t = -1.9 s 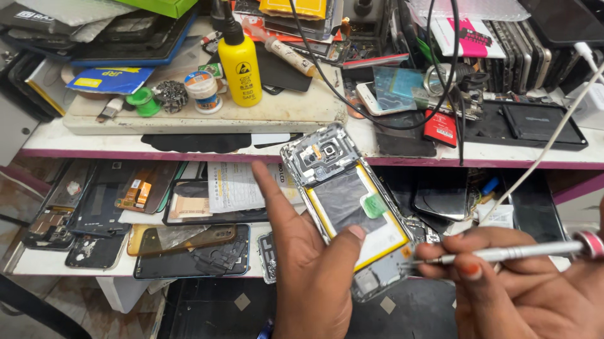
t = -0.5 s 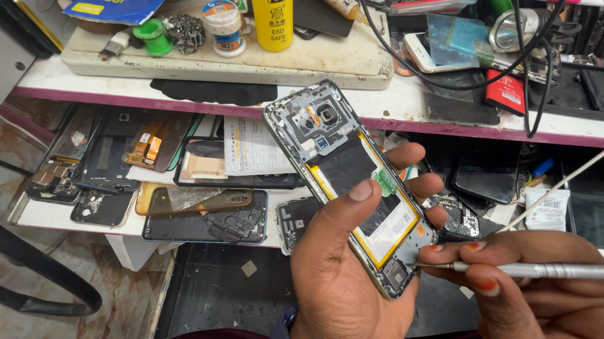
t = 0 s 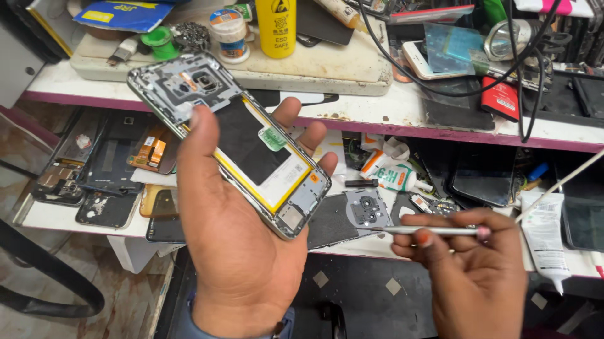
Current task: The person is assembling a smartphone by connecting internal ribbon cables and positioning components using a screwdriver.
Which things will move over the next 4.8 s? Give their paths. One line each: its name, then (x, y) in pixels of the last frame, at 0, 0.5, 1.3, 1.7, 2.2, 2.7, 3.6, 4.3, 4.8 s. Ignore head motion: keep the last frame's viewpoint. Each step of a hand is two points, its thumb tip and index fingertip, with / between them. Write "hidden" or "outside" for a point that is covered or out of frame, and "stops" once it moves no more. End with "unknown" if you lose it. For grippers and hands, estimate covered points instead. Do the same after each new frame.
opened smartphone with exposed battery: (234, 143) (220, 151) (203, 149) (248, 155) (288, 164) (385, 220) (402, 223) (413, 226) (416, 228)
silver precision screwdriver with pink cap: (429, 231) (358, 237) (385, 216) (493, 204) (464, 207) (528, 218) (520, 225) (557, 235) (562, 240)
left hand: (196, 122)/(254, 100) (148, 135)/(225, 105) (119, 155)/(195, 106) (203, 133)/(251, 117) (288, 147)/(283, 125) (383, 209)/(351, 154) (432, 218)/(431, 212) (376, 170)/(350, 148) (361, 168)/(397, 156)
right hand: (432, 235)/(461, 220) (372, 247)/(374, 243) (403, 231)/(401, 229) (516, 208)/(539, 193) (477, 209)/(494, 198) (556, 219)/(577, 214) (544, 227)/(572, 211) (546, 238)/outside (553, 242)/outside

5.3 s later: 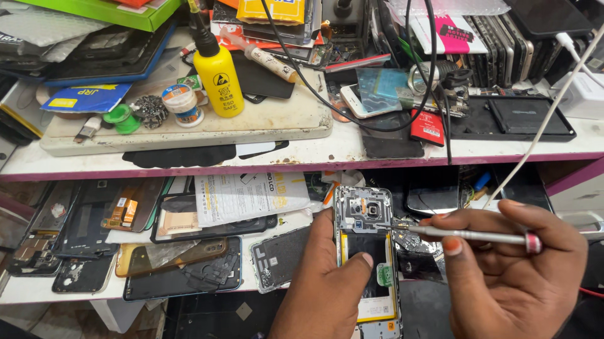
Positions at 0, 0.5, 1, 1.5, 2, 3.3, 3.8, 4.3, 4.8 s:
opened smartphone with exposed battery: (368, 264) (371, 265) (373, 266) (370, 269) (369, 269) (211, 214) (175, 213) (190, 213) (208, 218)
silver precision screwdriver with pink cap: (462, 234) (459, 237) (453, 234) (444, 234) (450, 232) (395, 241) (341, 247) (376, 239) (373, 232)
left hand: (368, 259)/(352, 195) (371, 262)/(352, 201) (372, 262)/(351, 204) (370, 266)/(355, 208) (368, 269)/(357, 205) (213, 206)/(188, 154) (163, 205)/(145, 170) (181, 204)/(158, 175) (196, 206)/(131, 163)
right hand: (455, 235)/(517, 207) (450, 234)/(510, 210) (446, 238)/(500, 209) (432, 236)/(470, 211) (439, 238)/(470, 220) (408, 242)/(411, 231) (352, 252)/(351, 242) (388, 244)/(385, 232) (384, 240)/(387, 230)

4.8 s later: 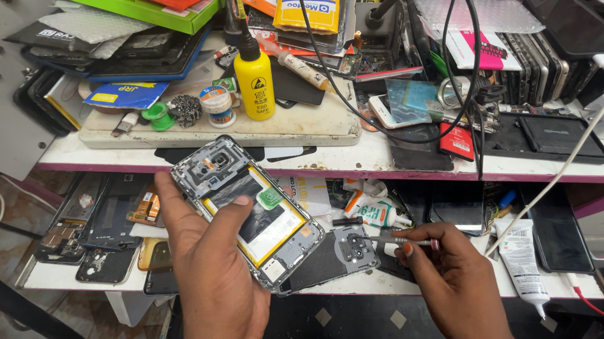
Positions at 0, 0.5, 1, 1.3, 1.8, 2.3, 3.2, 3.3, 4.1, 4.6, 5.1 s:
opened smartphone with exposed battery: (249, 213) (254, 212) (257, 213) (316, 238) (373, 260) (371, 259) (372, 268) (374, 270) (379, 275) (343, 246) (291, 220)
silver precision screwdriver with pink cap: (396, 240) (413, 236) (414, 238) (459, 236) (469, 241) (463, 242) (431, 249) (431, 249) (444, 257) (421, 226) (425, 242)
left hand: (242, 200)/(181, 156) (245, 195)/(250, 167) (250, 196)/(259, 175) (326, 222)/(330, 211) (402, 261)/(399, 238) (397, 257)/(396, 248) (393, 256)/(393, 256) (395, 257)/(394, 256) (399, 272)/(390, 269) (339, 208)/(336, 181) (253, 195)/(226, 165)
right hand: (407, 249)/(410, 239) (425, 242)/(425, 229) (428, 244)/(428, 229) (480, 238)/(485, 218) (500, 245)/(500, 219) (494, 245)/(495, 221) (414, 276)/(399, 247) (413, 276)/(401, 247) (428, 279)/(427, 272) (404, 240)/(402, 229) (424, 252)/(424, 203)

